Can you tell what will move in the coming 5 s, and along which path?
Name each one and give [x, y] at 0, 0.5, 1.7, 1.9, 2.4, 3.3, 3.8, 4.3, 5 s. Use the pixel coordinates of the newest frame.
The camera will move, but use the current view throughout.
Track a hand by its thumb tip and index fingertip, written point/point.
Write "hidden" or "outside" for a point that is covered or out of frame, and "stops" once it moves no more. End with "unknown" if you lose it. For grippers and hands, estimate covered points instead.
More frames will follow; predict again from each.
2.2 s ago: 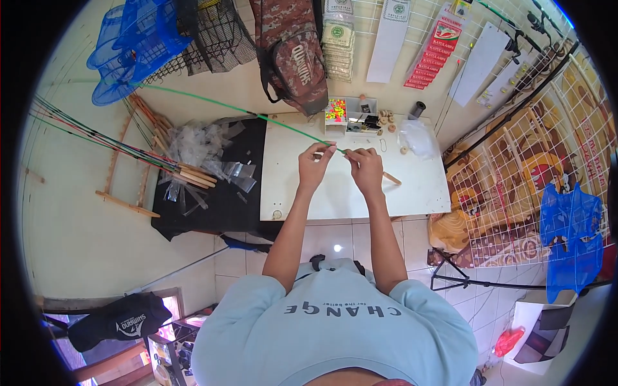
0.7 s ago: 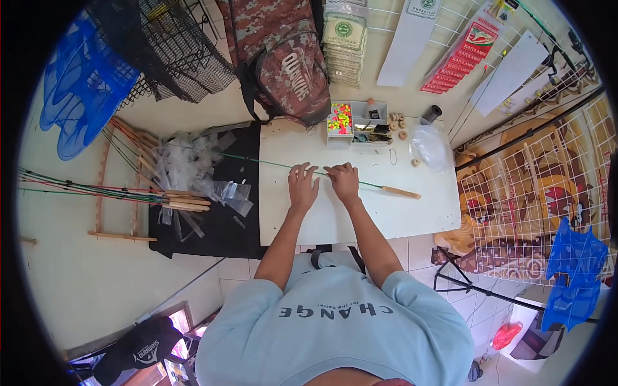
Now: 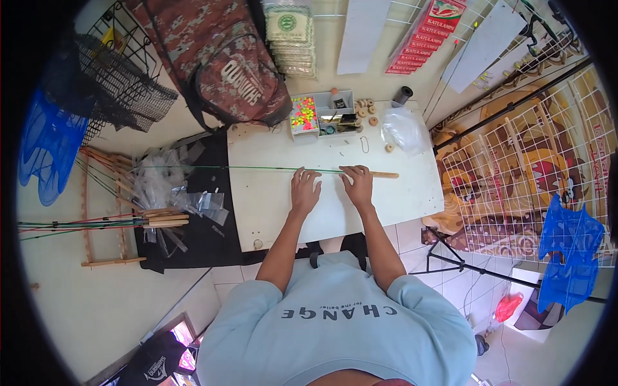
green fishing rod with wooden handle: [267, 168] [291, 169] [306, 170] stops
small wooden line spool: [389, 148] [389, 148] [402, 128] [402, 128] [401, 130] [388, 117] [400, 133] [391, 135] [381, 120]
left hand: [319, 184]/[319, 175] [361, 173]/[362, 165] [399, 138]/[398, 124] [399, 137]/[397, 125] [394, 139]/[396, 125] [390, 123]/[382, 114] [398, 139]/[396, 128] [390, 143]/[386, 132] [381, 126]/[373, 118]
right hand: [341, 176]/[342, 168] [387, 163]/[386, 153] [401, 137]/[399, 127] [402, 135]/[400, 125] [399, 134]/[390, 126] [402, 132]/[398, 128] [406, 124]/[402, 121] [403, 126]/[400, 123] [415, 128]/[412, 128]

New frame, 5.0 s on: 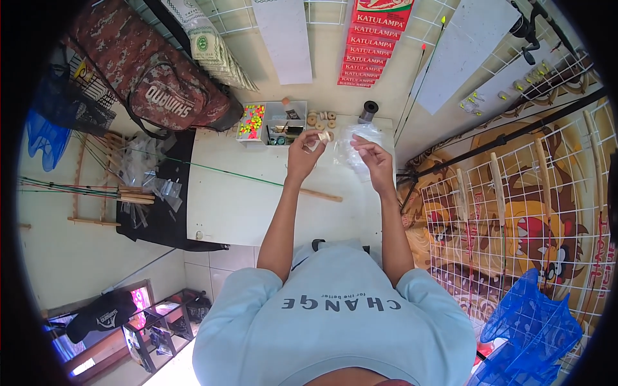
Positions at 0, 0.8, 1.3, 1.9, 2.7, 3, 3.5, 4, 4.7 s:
small wooden line spool: [324, 137] [338, 145] [333, 150] [333, 146] [336, 145] [334, 151] [333, 142] [331, 147] [341, 147]
left hand: [326, 143]/[320, 133] [336, 150]/[337, 140] [334, 156]/[332, 144] [333, 152]/[335, 141] [336, 149]/[335, 138] [334, 159]/[334, 146] [333, 147]/[332, 136] [332, 154]/[332, 141] [340, 155]/[339, 140]
right hand: [359, 150]/[355, 149] [349, 148]/[346, 146] [344, 150]/[341, 147] [342, 153]/[339, 150] [342, 153]/[341, 147] [347, 148]/[344, 143] [342, 155]/[339, 150] [343, 151]/[342, 149] [347, 151]/[346, 145]

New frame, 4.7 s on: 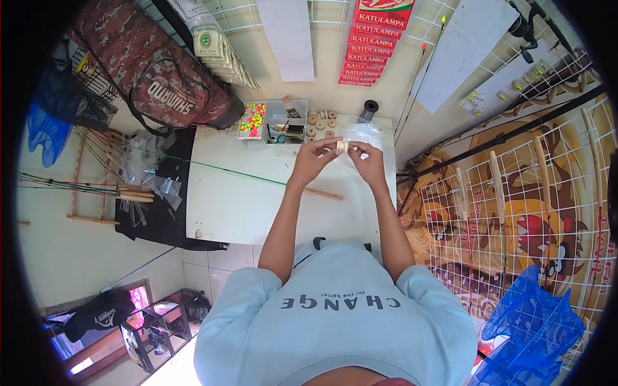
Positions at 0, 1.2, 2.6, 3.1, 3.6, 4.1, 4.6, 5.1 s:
small wooden line spool: [342, 146] [332, 146] [334, 142] [336, 158] [331, 146] [329, 136] [333, 158] [329, 156]
left hand: [341, 153]/[340, 139] [333, 153]/[329, 138] [334, 148]/[332, 137] [334, 166]/[334, 153] [332, 154]/[326, 141] [329, 142]/[323, 131] [331, 159]/[331, 151] [332, 161]/[326, 151]
right hand: [348, 149]/[347, 143] [341, 154]/[339, 149] [340, 157]/[339, 152] [343, 151]/[343, 150] [340, 154]/[338, 152] [334, 161]/[331, 158] [340, 157]/[338, 154] [337, 157]/[336, 155]

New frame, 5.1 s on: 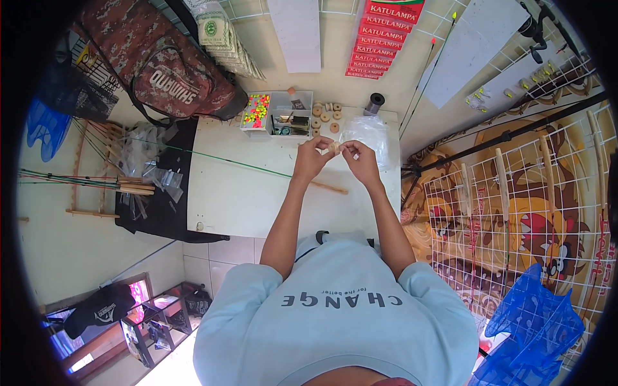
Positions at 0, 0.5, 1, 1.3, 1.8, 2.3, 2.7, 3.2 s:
small wooden line spool: [335, 148] [339, 142] [334, 153] [328, 159] [323, 149] [323, 153] [326, 157] [330, 160]
left hand: [338, 153]/[332, 143] [337, 147]/[335, 138] [332, 157]/[336, 146] [323, 163]/[329, 153] [323, 155]/[319, 143] [322, 157]/[321, 149] [324, 161]/[325, 152] [323, 165]/[327, 154]
right hand: [343, 149]/[343, 148] [338, 154]/[336, 154] [339, 156]/[337, 152] [335, 156]/[335, 155] [328, 158]/[329, 155] [323, 162]/[332, 158] [325, 167]/[331, 150] [331, 166]/[340, 150]

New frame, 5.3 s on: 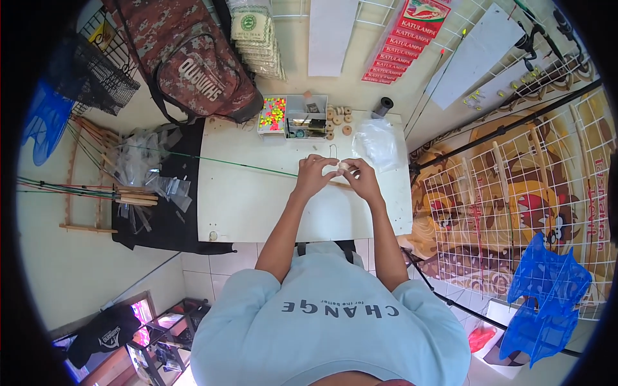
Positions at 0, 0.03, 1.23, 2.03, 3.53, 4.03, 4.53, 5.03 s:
small wooden line spool: [343, 167] [342, 167] [335, 161] [330, 165] [329, 172] [331, 175] [335, 173] [337, 173]
left hand: [337, 175]/[336, 164] [337, 175]/[335, 164] [331, 168]/[330, 156] [327, 171]/[327, 161] [318, 188]/[320, 178] [319, 187]/[320, 181] [320, 184]/[322, 179] [321, 182]/[322, 177]
right hand: [342, 172]/[342, 163] [341, 172]/[342, 163] [336, 166]/[336, 154] [330, 173]/[333, 160] [331, 177]/[332, 167] [330, 180]/[328, 170] [336, 177]/[331, 165] [339, 177]/[335, 168]

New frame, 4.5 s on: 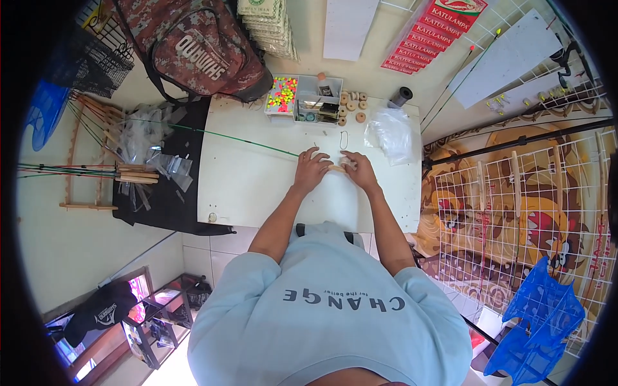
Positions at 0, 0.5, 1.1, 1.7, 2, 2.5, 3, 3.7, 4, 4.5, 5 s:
green fishing rod with wooden handle: [268, 148] [269, 147] [269, 148] [270, 145] [271, 145] [273, 145] [274, 140] [272, 139] [277, 139] [276, 148] [286, 143]
left hand: [328, 171]/[331, 166] [329, 169]/[331, 164] [330, 168]/[330, 162] [330, 165]/[331, 160] [329, 165]/[330, 160] [333, 165]/[335, 159] [335, 160]/[338, 154] [335, 160]/[340, 156] [345, 165]/[350, 160] [341, 167]/[343, 161] [353, 166]/[354, 161]
right hand: [346, 166]/[342, 153] [348, 166]/[346, 156] [348, 165]/[343, 159] [344, 173]/[345, 161] [347, 172]/[346, 162] [346, 171]/[344, 161] [346, 164]/[344, 155] [348, 165]/[347, 156] [357, 170]/[356, 162] [352, 170]/[351, 162] [362, 170]/[363, 161]

